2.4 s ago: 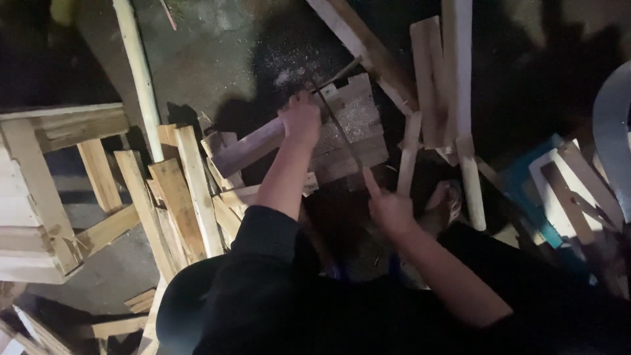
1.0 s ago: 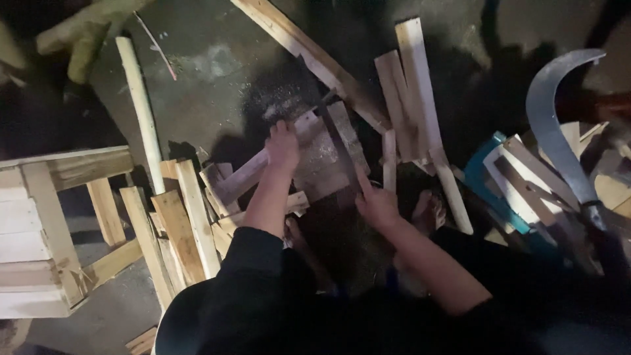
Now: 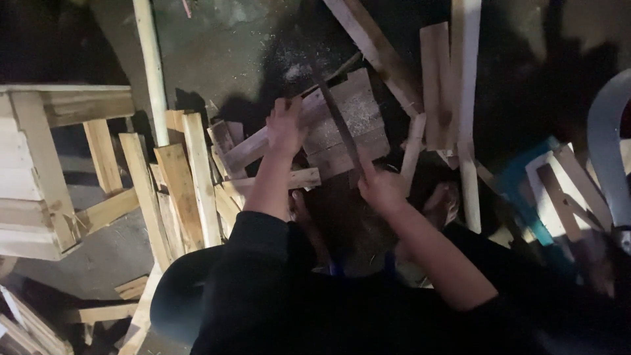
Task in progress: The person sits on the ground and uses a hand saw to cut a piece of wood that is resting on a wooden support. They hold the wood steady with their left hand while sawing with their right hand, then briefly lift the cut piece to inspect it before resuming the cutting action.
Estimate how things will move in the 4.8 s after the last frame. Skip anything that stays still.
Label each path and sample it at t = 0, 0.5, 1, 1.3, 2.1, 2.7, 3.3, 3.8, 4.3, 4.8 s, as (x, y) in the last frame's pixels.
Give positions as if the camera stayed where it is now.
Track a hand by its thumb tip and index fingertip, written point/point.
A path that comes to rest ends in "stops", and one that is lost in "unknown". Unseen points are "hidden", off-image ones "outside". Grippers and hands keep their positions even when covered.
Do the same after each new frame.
hand saw: (337, 118) (328, 117) (324, 121) (321, 122) (319, 121) (314, 132) (310, 132) (308, 130) (306, 125) (302, 116)
left hand: (304, 130)/(298, 107) (307, 128)/(295, 97) (312, 133)/(299, 113) (306, 133)/(293, 115) (303, 121)/(289, 98) (295, 119)/(290, 108) (288, 129)/(293, 126) (293, 120)/(295, 116) (295, 122)/(295, 120) (292, 121)/(294, 124)
right hand: (363, 177)/(363, 154) (354, 175)/(354, 153) (352, 175)/(351, 166) (351, 172)/(353, 170) (341, 172)/(353, 183) (339, 177)/(343, 178) (337, 175)/(345, 182) (336, 169)/(344, 182) (336, 166)/(341, 184) (335, 155)/(330, 155)

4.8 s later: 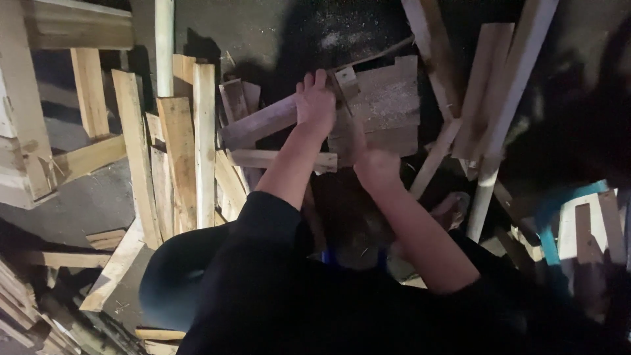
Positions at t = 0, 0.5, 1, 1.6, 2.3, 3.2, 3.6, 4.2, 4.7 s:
hand saw: (343, 101) (350, 107) (358, 136) (361, 144) (367, 158) (377, 116) (402, 107) (374, 115) (357, 113)
left hand: (323, 99)/(325, 104) (327, 101)/(325, 99) (325, 101)/(325, 100) (325, 103)/(325, 103) (331, 106)/(328, 104) (325, 100)/(324, 75) (333, 105)/(326, 80) (324, 96)/(319, 80) (318, 101)/(320, 78)
right hand: (370, 152)/(365, 150) (377, 162)/(366, 135) (391, 197)/(373, 173) (385, 207)/(373, 177) (386, 221)/(383, 186) (388, 201)/(402, 198) (383, 202)/(403, 175) (385, 198)/(404, 179) (373, 190)/(385, 159)

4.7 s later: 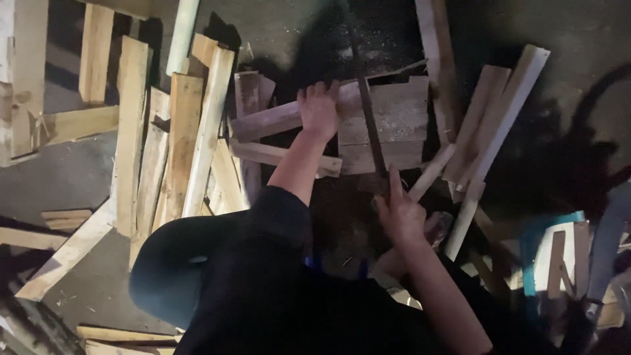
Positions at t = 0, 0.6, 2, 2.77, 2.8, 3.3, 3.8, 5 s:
hand saw: (371, 120) (362, 118) (355, 103) (369, 136) (367, 132) (360, 119) (358, 118) (357, 107)
left hand: (329, 104)/(335, 83) (336, 110)/(336, 84) (328, 114)/(333, 81) (335, 115)/(334, 77) (334, 111)/(334, 78) (330, 112)/(334, 81) (332, 120)/(334, 78) (325, 120)/(333, 80)
right hand: (375, 195)/(392, 166) (370, 191)/(378, 163) (365, 157)/(365, 125) (376, 208)/(382, 182) (377, 204)/(381, 178) (369, 189)/(375, 164) (367, 182)/(368, 159) (366, 170)/(370, 141)

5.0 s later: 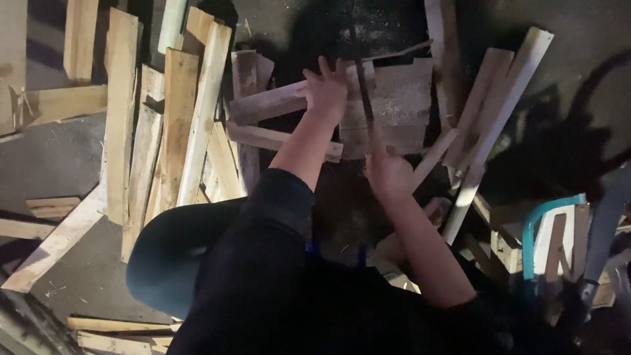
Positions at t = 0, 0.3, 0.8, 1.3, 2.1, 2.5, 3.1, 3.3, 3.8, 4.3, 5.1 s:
hand saw: (364, 89) (363, 84) (358, 83) (378, 127) (357, 75) (361, 74) (358, 75) (360, 73) (359, 74) (359, 85) (369, 92)
left hand: (329, 103)/(338, 60) (332, 92)/(339, 61) (335, 94)/(338, 58) (329, 101)/(335, 57) (335, 83)/(336, 59) (332, 95)/(336, 59) (333, 100)/(336, 60) (331, 93)/(337, 60) (333, 87)/(337, 61) (333, 91)/(338, 59) (332, 99)/(335, 63)
right hand: (371, 155)/(377, 124) (368, 145)/(376, 113) (366, 146)/(373, 114) (385, 199)/(394, 175) (359, 132)/(367, 94) (361, 130)/(371, 93) (361, 128)/(366, 93) (363, 122)/(369, 92) (361, 126)/(371, 92) (365, 142)/(370, 109) (375, 153)/(384, 126)

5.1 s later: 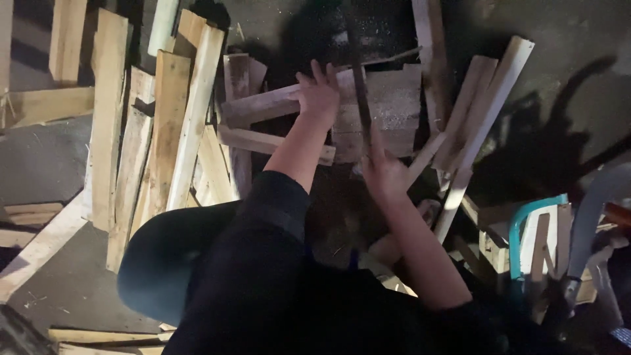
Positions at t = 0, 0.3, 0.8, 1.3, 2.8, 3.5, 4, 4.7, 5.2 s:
hand saw: (361, 94) (352, 83) (354, 93) (371, 115) (367, 115) (350, 83) (364, 122) (350, 73) (352, 89)
right hand: (367, 154)/(377, 127) (358, 143)/(367, 109) (360, 153)/(367, 123) (373, 181)/(387, 156) (370, 185)/(383, 160) (353, 137)/(363, 104) (374, 199)/(381, 174) (358, 127)/(360, 90) (356, 148)/(365, 118)

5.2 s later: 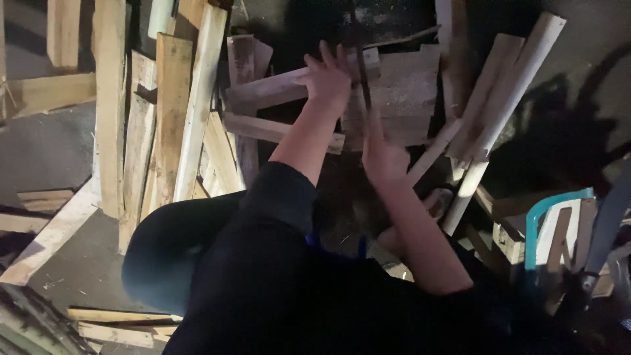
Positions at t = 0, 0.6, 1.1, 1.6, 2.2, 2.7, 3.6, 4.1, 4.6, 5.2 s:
hand saw: (364, 77) (373, 91) (364, 65) (362, 69) (383, 118) (364, 71) (376, 113) (366, 69) (363, 65) (364, 64)
left hand: (334, 90)/(337, 47) (331, 100)/(338, 48) (333, 90)/(337, 48) (336, 79)/(337, 46) (331, 101)/(338, 42) (336, 78)/(338, 47) (332, 72)/(336, 47) (333, 83)/(336, 51) (331, 72)/(336, 48) (336, 73)/(336, 48)
right hand: (367, 140)/(377, 108) (375, 148)/(385, 126) (368, 127)/(376, 91) (362, 127)/(377, 91) (382, 194)/(395, 169) (366, 135)/(379, 99) (382, 195)/(390, 170) (370, 133)/(378, 99) (367, 122)/(373, 100) (365, 122)/(371, 91)

